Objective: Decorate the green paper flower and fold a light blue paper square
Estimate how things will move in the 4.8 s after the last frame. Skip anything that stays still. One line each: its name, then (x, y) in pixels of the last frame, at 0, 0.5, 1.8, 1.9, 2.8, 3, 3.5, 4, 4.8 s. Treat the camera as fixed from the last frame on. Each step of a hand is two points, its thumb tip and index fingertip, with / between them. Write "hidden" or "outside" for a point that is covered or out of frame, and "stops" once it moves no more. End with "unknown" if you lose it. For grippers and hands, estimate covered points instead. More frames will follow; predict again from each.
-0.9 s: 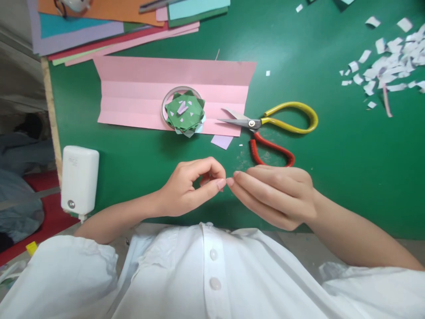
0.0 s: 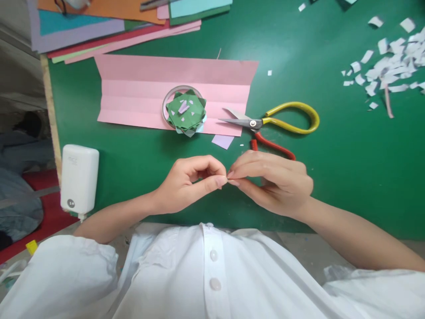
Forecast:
left hand: (228, 178)/(222, 185) (229, 180)/(221, 186) (235, 181)/(221, 186) (235, 181)/(221, 185) (236, 186)/(222, 189) (236, 185)/(222, 188) (232, 184)/(223, 189) (232, 182)/(223, 188) (226, 174)/(223, 176)

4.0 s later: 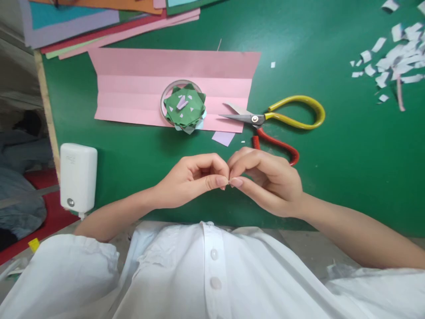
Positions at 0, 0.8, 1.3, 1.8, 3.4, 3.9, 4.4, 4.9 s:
green paper flower: (185, 108) (185, 108) (185, 108) (185, 108) (185, 108) (185, 108) (187, 107) (213, 137)
left hand: (232, 181)/(224, 187) (227, 172)/(224, 174) (227, 174)/(227, 174) (222, 171)/(228, 174) (223, 164)/(218, 171) (186, 138)/(192, 141) (205, 135)/(203, 130) (217, 170)/(223, 169)
right hand: (230, 180)/(234, 184) (230, 168)/(231, 176) stops

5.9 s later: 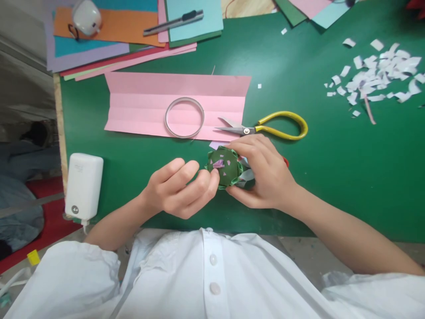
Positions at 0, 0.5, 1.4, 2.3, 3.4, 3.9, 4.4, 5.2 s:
green paper flower: (227, 167) (229, 163) (229, 165) (230, 163) (246, 154) (349, 83) (379, 36) outside
left hand: (212, 175)/(213, 183) (211, 172)/(215, 173) (210, 176)/(216, 180) (213, 176)/(219, 178) (208, 175)/(225, 168) (211, 175)/(222, 167) (209, 175)/(219, 171) (189, 145)/(195, 130)
right hand: (225, 181)/(221, 151) (224, 174)/(228, 148) (222, 179)/(223, 150) (224, 175)/(228, 148) (231, 171)/(245, 138) (307, 105)/(353, 60) unknown

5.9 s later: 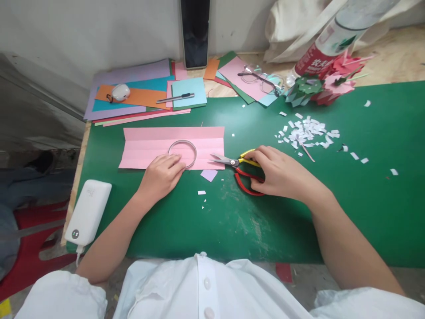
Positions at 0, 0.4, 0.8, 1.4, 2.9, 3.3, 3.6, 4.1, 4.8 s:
red and yellow scissors: (243, 166) (247, 162) (250, 156) (175, 134) stops
long creased pink paper: (173, 148) (175, 154) (174, 154) (154, 142) stops
thin tape roll: (182, 154) (177, 150) (167, 149) (143, 138) stops
small lilac paper square: (209, 175) (209, 175) (209, 175) (209, 175) (209, 175) (209, 175) (208, 169) (206, 162) (207, 160)
left hand: (183, 168)/(185, 166) (177, 165)/(179, 164) (176, 165)/(172, 150) (156, 152)/(142, 133) (191, 178)/(195, 158) (202, 194)/(205, 169) (194, 179)/(202, 165) (194, 181)/(205, 168) (196, 186)/(204, 170)
right hand: (253, 176)/(245, 161) (255, 170)/(249, 156) (249, 160)/(251, 150) (185, 135)/(176, 129) (180, 87)/(185, 78) (184, 79)/(182, 74) (200, 187)/(195, 180) (200, 240)/(185, 207) (212, 225)/(201, 193)

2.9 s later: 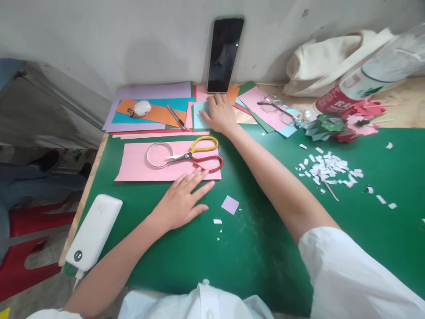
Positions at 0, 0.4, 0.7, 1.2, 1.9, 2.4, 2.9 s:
small lilac paper square: (230, 205) (230, 205) (228, 199) (226, 190) (226, 188) (237, 182) (250, 160)
left hand: (206, 204)/(212, 182) (217, 223)/(221, 194) (210, 206)/(219, 191) (209, 208)/(221, 194) (211, 213)/(221, 196) (227, 210)/(232, 187) (252, 188)/(249, 166)
right hand: (201, 109)/(206, 100) (209, 104)/(206, 98) (219, 218)/(212, 207) (214, 278)/(199, 236) (228, 261)/(217, 223) (266, 188)/(286, 162) (266, 165)/(285, 143)

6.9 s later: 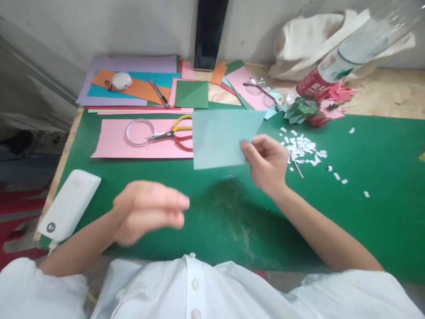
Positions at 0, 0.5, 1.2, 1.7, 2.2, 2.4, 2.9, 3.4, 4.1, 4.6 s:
small lilac paper square: hidden (248, 123) (248, 123) (248, 123) (248, 123) (248, 123) (248, 123) (293, 146) (291, 143) hidden
light blue paper square: (224, 138) (211, 173) (206, 186) (190, 171) stops
light blue paper square: hidden hidden hidden (225, 173) (218, 191) (216, 192) (217, 191) stops
right hand: (241, 137)/(247, 150) (225, 174)/(231, 183) (220, 182)/(221, 167) (246, 170)/(247, 167) (233, 193)/(230, 198) (226, 192)/(224, 190) (224, 203)/(220, 203) (289, 148)/(296, 141) (292, 149)/(291, 146) (302, 130)/(300, 133)

